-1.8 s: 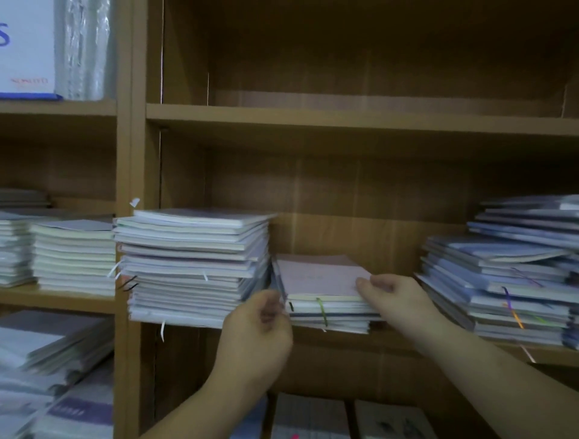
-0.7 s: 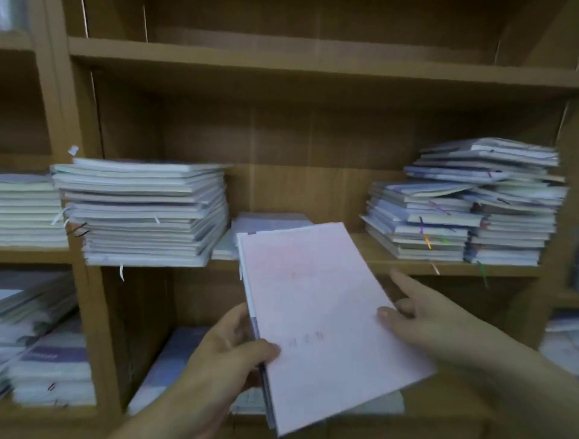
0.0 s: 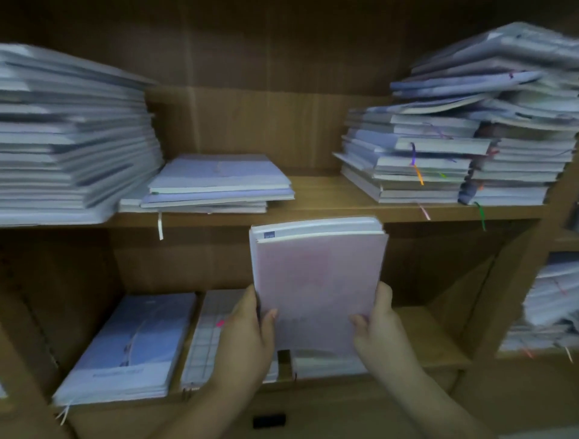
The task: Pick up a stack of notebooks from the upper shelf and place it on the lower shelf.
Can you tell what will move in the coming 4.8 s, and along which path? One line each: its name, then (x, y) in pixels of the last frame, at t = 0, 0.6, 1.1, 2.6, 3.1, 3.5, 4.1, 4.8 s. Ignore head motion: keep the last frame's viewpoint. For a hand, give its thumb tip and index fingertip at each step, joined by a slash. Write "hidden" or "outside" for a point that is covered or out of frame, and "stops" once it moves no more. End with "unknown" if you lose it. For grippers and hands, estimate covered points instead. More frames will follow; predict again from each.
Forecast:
pink notebook stack: (318, 288) (331, 300) (336, 293) (423, 336) (414, 326) (410, 323) stops
left hand: (274, 308)/(274, 282) (289, 325)/(287, 295) (290, 336)/(286, 312) (412, 392)/(406, 380) (415, 396)/(387, 353) (406, 389)/(386, 352) (404, 392)/(388, 351) (408, 406)/(391, 352)
right hand: (353, 320)/(363, 286) (357, 330)/(369, 295) (359, 335)/(367, 306) (442, 394)/(460, 351) (432, 370)/(455, 343) (431, 366)/(451, 340) (431, 366)/(452, 340) (453, 360)/(457, 358)

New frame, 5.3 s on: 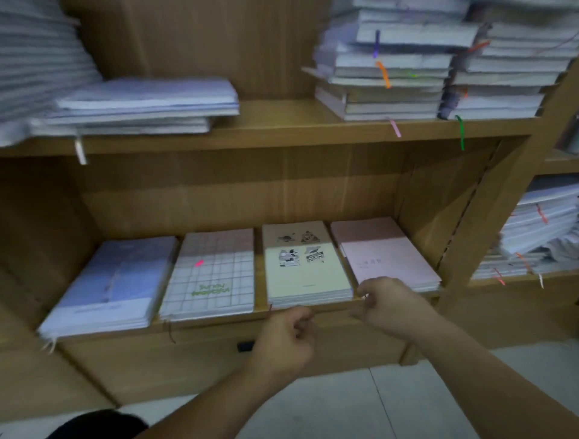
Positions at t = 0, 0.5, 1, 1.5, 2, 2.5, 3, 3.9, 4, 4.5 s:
blue Ferris wheel notebook stack: (145, 100) (145, 100) (130, 91) (146, 93) (155, 98) (158, 136) (203, 247) (210, 247) (210, 247) (216, 245)
left hand: (310, 331)/(319, 335) (70, 277)/(91, 274) (2, 130)/(18, 96) (40, 140)/(50, 95) (59, 82)/(33, 88) (53, 124)/(64, 110) (108, 279)/(105, 247) (148, 266)/(143, 242) (149, 269)/(146, 246) (159, 287)/(156, 271)
right hand: (346, 310)/(355, 294) (107, 248)/(141, 252) (143, 72)/(207, 83) (151, 37)/(210, 98) (158, 83)/(228, 78) (158, 144)/(207, 106) (240, 265)/(252, 216) (233, 254)/(241, 228) (236, 256)/(243, 231) (243, 269)/(248, 238)

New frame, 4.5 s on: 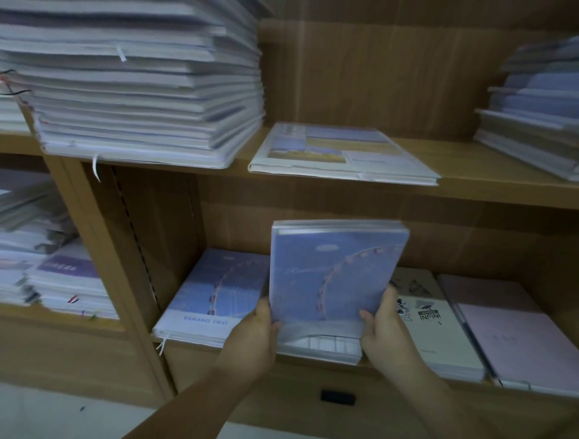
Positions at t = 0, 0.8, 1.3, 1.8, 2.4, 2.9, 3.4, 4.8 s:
blue Ferris wheel notebook stack: (332, 281) (216, 294) (211, 279) (207, 290) (203, 289) (207, 290) stops
left hand: (278, 315)/(274, 296) (163, 326)/(173, 312) (160, 300)/(161, 286) (141, 334)/(155, 319) (163, 330)/(166, 313) (165, 323)/(167, 310) (164, 323)/(166, 316) (154, 348)/(161, 340)
right hand: (366, 317)/(373, 283) (254, 291)/(255, 304) (245, 283)/(244, 286) (215, 323)/(239, 295) (212, 340)/(239, 292) (218, 330)/(241, 315) (223, 340)/(242, 309) (228, 341)/(242, 294)

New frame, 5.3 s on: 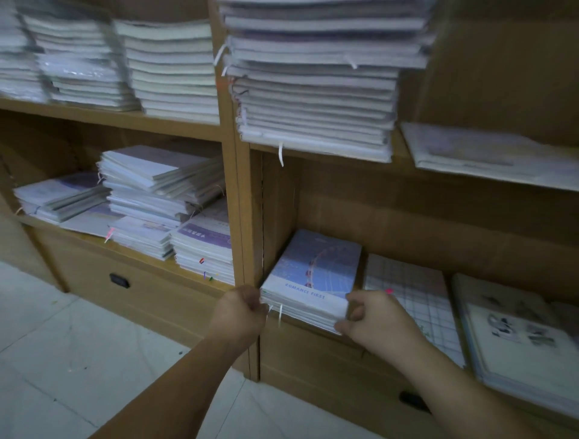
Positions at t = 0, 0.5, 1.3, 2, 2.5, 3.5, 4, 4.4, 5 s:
blue Ferris wheel notebook stack: (313, 276) (324, 269) stops
beach scenery notebook stack: hidden outside outside outside outside (550, 116) (574, 131) outside outside
left hand: (262, 307)/(261, 306) (395, 208)/(403, 191) outside outside outside (494, 172)/(480, 140) (540, 187)/(488, 152) (523, 163)/(491, 124) (506, 197)/(488, 191)
right hand: (331, 325)/(344, 297) (459, 203)/(471, 209) outside outside outside outside outside outside outside

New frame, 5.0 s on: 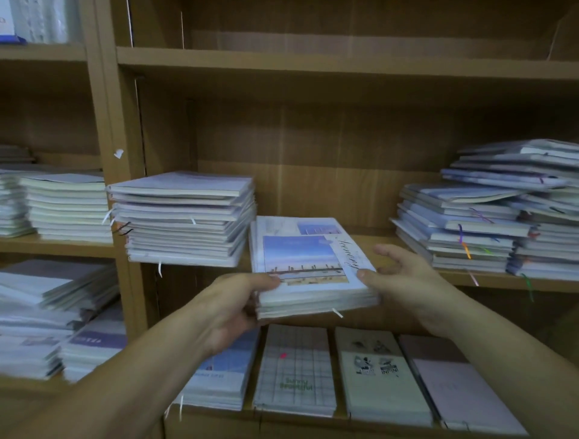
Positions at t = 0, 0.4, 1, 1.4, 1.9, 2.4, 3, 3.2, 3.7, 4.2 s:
beach scenery notebook stack: (309, 265) (294, 354) (294, 315) (291, 319) (289, 319) (284, 330) (280, 333) (282, 333) (274, 338) (268, 346)
left hand: (279, 290)/(280, 284) (270, 372)/(264, 352) (277, 353)/(267, 322) (277, 364)/(267, 334) (274, 374)/(269, 345) (273, 370)/(273, 361) (262, 351)/(266, 359) (267, 358)/(265, 369) (256, 391)/(261, 383) (258, 394)/(263, 369)
right hand: (356, 277)/(365, 251) (340, 373)/(340, 321) (331, 358)/(340, 337) (332, 370)/(339, 348) (332, 382)/(338, 343) (335, 386)/(332, 345) (326, 370)/(326, 346) (326, 368)/(327, 346) (309, 388)/(326, 360) (317, 410)/(325, 362)

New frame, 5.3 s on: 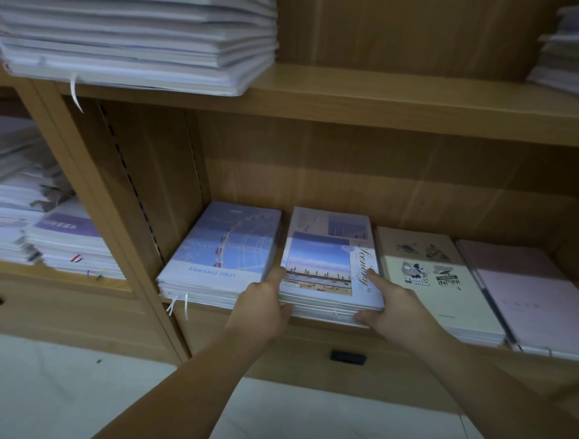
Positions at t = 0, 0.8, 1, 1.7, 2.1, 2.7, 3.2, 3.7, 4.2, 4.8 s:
lavender notebook stack: outside outside outside outside outside outside (339, 127) (484, 260) (478, 260) (466, 258)
left hand: (291, 298)/(287, 261) (277, 315)/(268, 318) (264, 338)/(261, 348) outside outside unknown
right hand: (353, 313)/(367, 265) (366, 319)/(371, 287) (346, 325)/(357, 290) outside outside outside (468, 177)/(492, 70) (555, 295)/outside (531, 292)/(553, 260) (506, 310)/(522, 284)

